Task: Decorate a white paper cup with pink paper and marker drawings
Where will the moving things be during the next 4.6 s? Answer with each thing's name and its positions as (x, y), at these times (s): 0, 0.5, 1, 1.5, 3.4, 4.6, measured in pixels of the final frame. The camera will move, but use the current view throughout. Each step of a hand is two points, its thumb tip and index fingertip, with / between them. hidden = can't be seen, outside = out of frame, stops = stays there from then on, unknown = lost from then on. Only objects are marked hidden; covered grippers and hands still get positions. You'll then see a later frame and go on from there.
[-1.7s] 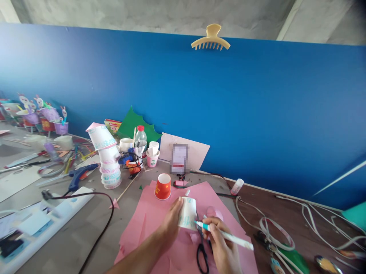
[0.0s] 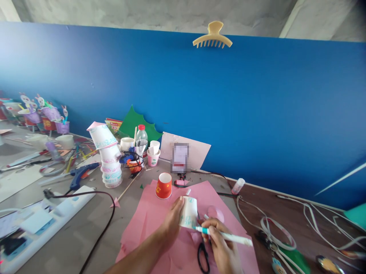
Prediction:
white marker with teal band: (223, 235) (225, 234) (225, 234) (227, 230) (215, 237) (213, 244)
right hand: (210, 224)/(202, 229) (211, 224)/(204, 227) (212, 222)/(205, 227) (217, 217)/(209, 219) (202, 225)/(203, 210) (201, 228)/(201, 212)

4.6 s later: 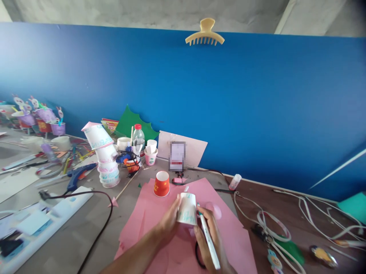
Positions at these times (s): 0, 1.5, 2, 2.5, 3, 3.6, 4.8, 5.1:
white paper cup with drawings: (187, 209) (187, 205) (187, 204) (195, 206) (202, 207) (204, 213) (200, 203) (200, 202)
white marker with teal band: (209, 240) (214, 234) (217, 228) (220, 229) (229, 213) (227, 212) (226, 215) (226, 214)
left hand: (180, 195)/(195, 202) (184, 201)/(191, 199) (191, 206)/(187, 189) unknown
right hand: (197, 225)/(197, 209) (204, 221)/(203, 206) (209, 217)/(209, 201) (209, 215)/(211, 200) (217, 202)/(219, 194) (218, 201)/(215, 195) (213, 205)/(215, 194) (215, 204)/(215, 194)

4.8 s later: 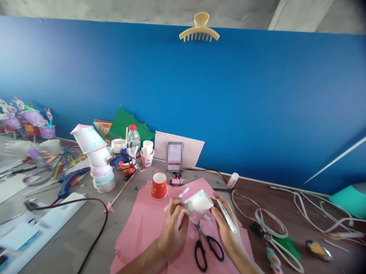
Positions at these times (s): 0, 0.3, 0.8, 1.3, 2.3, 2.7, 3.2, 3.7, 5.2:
white paper cup with drawings: (199, 203) (199, 203) (204, 206) (207, 203) (176, 195) (189, 204) (188, 202) stops
white marker with teal band: (226, 215) (225, 214) (223, 215) (228, 211) (213, 207) (216, 207) (209, 209) hidden (198, 203)
left hand: (183, 212)/(188, 217) (186, 213)/(191, 220) (185, 218)/(193, 221) (183, 203)/(183, 201) (180, 201)/(173, 187) (186, 213)/(186, 194) (182, 212)/(181, 191) (184, 211)/(185, 198) (194, 217)/(196, 217)
right hand: (213, 205)/(214, 193) (214, 204)/(214, 194) (209, 209)/(214, 195) (216, 200)/(216, 190) (203, 204)/(205, 192) (205, 204)/(209, 188) (202, 207)/(206, 189) unknown

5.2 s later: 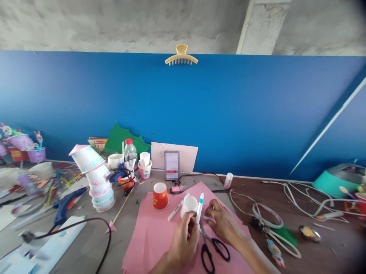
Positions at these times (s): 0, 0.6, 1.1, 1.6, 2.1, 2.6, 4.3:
white marker with teal band: (200, 208) (204, 211) (207, 214) (209, 214) (206, 212) (207, 218) (220, 196)
translucent marker cap: (207, 218) (218, 198) (219, 199) (219, 203) (216, 203) (216, 209) (224, 189)
left hand: (198, 222)/(200, 222) (199, 222)/(203, 221) (200, 225)/(206, 224) (199, 225)/(207, 225) (192, 215)/(198, 222) (188, 218)/(196, 227) (192, 216)/(186, 200)
right hand: (209, 217)/(206, 218) (222, 195)/(222, 197) (222, 195)/(222, 198) (219, 199)/(219, 203) (213, 201)/(212, 204) (211, 206)/(209, 215) (211, 208)/(205, 202)

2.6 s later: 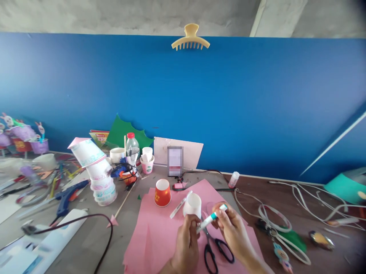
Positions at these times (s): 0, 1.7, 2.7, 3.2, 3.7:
white marker with teal band: (211, 218) (224, 195) (224, 195) (224, 195) hidden
translucent marker cap: (221, 209) (229, 188) (229, 188) (229, 188) hidden
pink and white glue bottle: (233, 180) (233, 180) (233, 178) (230, 172) (215, 188)
left hand: (191, 218)/(199, 225) (194, 213)/(188, 198) stops
right hand: (216, 206)/(213, 215) (214, 206)/(208, 200) (232, 184)/(230, 180) (230, 177)/(228, 166) (211, 185)/(210, 180)

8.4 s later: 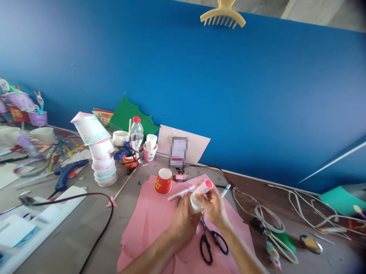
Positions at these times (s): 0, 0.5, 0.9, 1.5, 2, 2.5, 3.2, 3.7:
pink and white glue bottle: (203, 190) (207, 188) (200, 191) (206, 187) (211, 186) (204, 193) (204, 191) (210, 199)
right hand: (196, 192)/(196, 188) (201, 194)/(201, 188) (193, 196)/(192, 192) (202, 192)/(202, 190) (202, 189)/(204, 188) (197, 198)/(197, 199) (195, 196)/(195, 195) (204, 205)/(206, 208)

